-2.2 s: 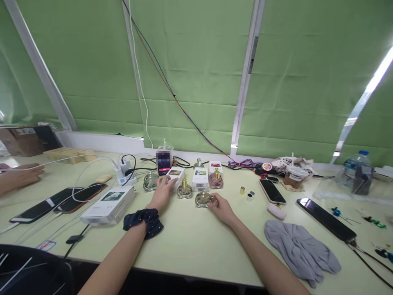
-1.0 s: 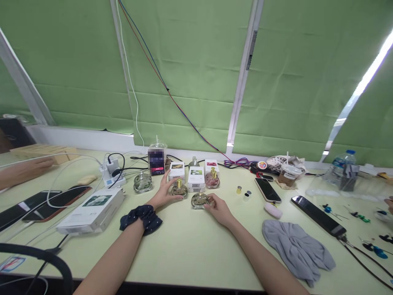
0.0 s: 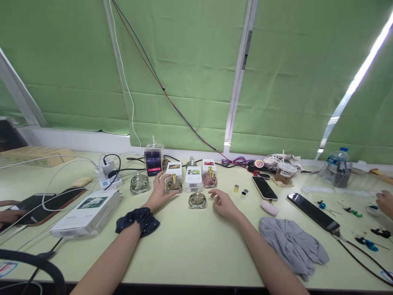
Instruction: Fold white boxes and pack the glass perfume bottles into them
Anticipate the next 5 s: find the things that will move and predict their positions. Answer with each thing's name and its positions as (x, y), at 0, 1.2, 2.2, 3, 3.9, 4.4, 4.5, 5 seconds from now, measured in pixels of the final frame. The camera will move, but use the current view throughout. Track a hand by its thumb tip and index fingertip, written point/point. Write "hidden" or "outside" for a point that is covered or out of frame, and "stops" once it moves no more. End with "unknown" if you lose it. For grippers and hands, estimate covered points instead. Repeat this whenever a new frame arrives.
gold cap: (236, 188) hidden (218, 194) (218, 199) stops
left hand: (177, 190)/(170, 176) (201, 202)/(203, 193) (198, 200)/(199, 188) (201, 202)/(201, 191) (203, 206)/(205, 194) stops
right hand: (216, 204)/(209, 194) (228, 190)/(226, 186) (216, 187)/(221, 195) (226, 185)/(228, 184) (204, 196)/(206, 189) (203, 197)/(204, 190) (204, 198)/(204, 191) (218, 190)/(218, 187)

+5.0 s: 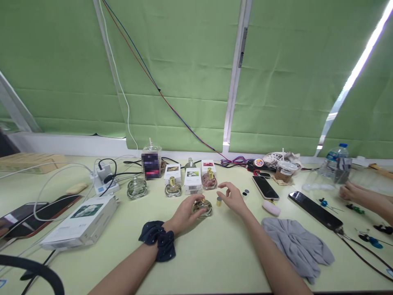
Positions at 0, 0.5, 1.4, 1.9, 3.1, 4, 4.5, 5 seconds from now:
pale yellow perfume bottle: (203, 208) (203, 208) (202, 208) (202, 208) (181, 206) (170, 188) (173, 188) (173, 188)
gold cap: (219, 201) (220, 200) (204, 194) (203, 197) (180, 199) (170, 181) stops
left hand: (204, 209)/(203, 198) (204, 209)/(203, 196) (203, 210)/(202, 190) (204, 209)/(206, 192) (182, 207)/(177, 191) (173, 195)/(168, 181) (174, 200)/(162, 184) (110, 208)/(96, 204)
right hand: (218, 192)/(218, 188) (218, 204)/(221, 200) (206, 195)/(204, 189) (203, 200)/(204, 184) (189, 210)/(188, 203) (176, 198)/(180, 195) (180, 200)/(181, 202) (181, 202)/(181, 202)

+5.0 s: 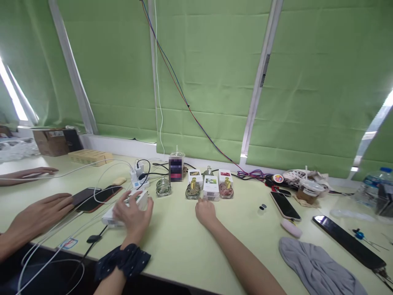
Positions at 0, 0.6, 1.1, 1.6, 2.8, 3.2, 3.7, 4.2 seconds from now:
clear glass perfume bottle: (163, 186) (163, 186) (163, 186) (163, 186) (163, 186) (163, 186) (166, 181) (173, 187)
clear glass perfume bottle: (164, 193) (164, 193) (164, 193) (164, 193) (164, 193) (165, 191) (166, 188) (173, 195)
white box with green picture: (126, 205) (128, 203) (173, 208) (199, 217) (129, 204) (126, 201) stops
left hand: (149, 197)/(141, 192) (139, 208)/(115, 203) (177, 220)/(164, 208) (201, 233)/(193, 214) (158, 210)/(148, 195) (176, 186)/(162, 176) (175, 183)/(165, 177) (182, 188)/(172, 183)
right hand: (200, 204)/(199, 204) (202, 218)/(200, 213) (209, 229)/(206, 222) (227, 234)/(223, 229) (228, 238)/(224, 239) (227, 236)/(222, 236) stops

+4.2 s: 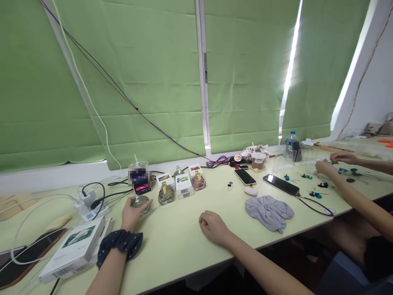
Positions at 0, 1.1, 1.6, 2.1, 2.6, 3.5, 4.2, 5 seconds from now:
clear glass perfume bottle: (141, 202) (195, 217) (194, 218) (194, 217) (195, 216) (192, 215) (191, 213) (192, 203)
clear glass perfume bottle: (144, 211) (197, 222) (195, 226) (196, 226) (195, 225) (193, 224) (193, 222) (193, 210)
white box with green picture: (74, 245) (74, 245) (78, 248) (84, 243) (128, 216) (138, 198) stops
white box with green picture: (80, 261) (80, 261) (97, 251) (101, 246) (139, 223) (141, 209) (139, 212) (139, 212)
left hand: (152, 199)/(139, 199) (206, 227)/(194, 207) (92, 256)/(62, 251) (105, 251)/(84, 248) (141, 227)/(129, 221) (141, 213)/(129, 201) (166, 211)/(161, 201) (197, 213)/(191, 199)
right hand: (204, 223)/(200, 225) (200, 228)/(198, 209) (199, 229)/(200, 210) (200, 229)/(200, 209) (200, 228)/(200, 209) (197, 226)/(197, 207) (210, 216)/(207, 201) (228, 188)/(227, 186)

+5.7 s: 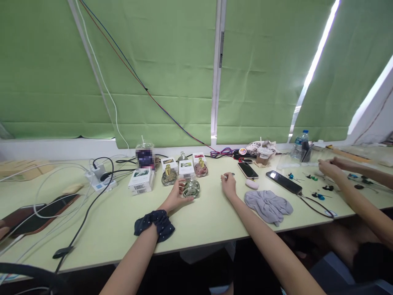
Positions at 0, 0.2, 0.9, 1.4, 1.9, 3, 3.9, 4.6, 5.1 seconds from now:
left hand: (193, 198)/(185, 182) (192, 198)/(185, 182) (192, 193)/(185, 182) (191, 192)/(190, 184) (192, 191)/(190, 186) (195, 194)/(196, 186) stops
right hand: (221, 175)/(223, 177) (213, 168)/(216, 177) (207, 182)/(210, 183) (213, 171)/(215, 170) (206, 174)/(205, 176) (192, 188)/(195, 182) (192, 187)/(193, 185) (191, 188)/(192, 184) (206, 183)/(209, 178)

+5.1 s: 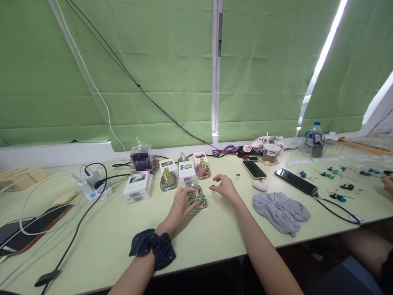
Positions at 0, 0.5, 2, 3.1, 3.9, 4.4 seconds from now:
clear glass perfume bottle: (196, 197) (196, 197) (195, 199) (153, 194) (133, 206) (132, 207)
left hand: (197, 201)/(196, 193) (197, 201)/(195, 187) (197, 201)/(199, 190) (154, 194)/(142, 178) (134, 204)/(124, 198) (124, 202)/(112, 201)
right hand: (210, 187)/(213, 181) (210, 185)/(208, 180) (197, 195)/(196, 183) (218, 171)/(214, 176) (234, 180)/(233, 174) (233, 173)/(234, 178)

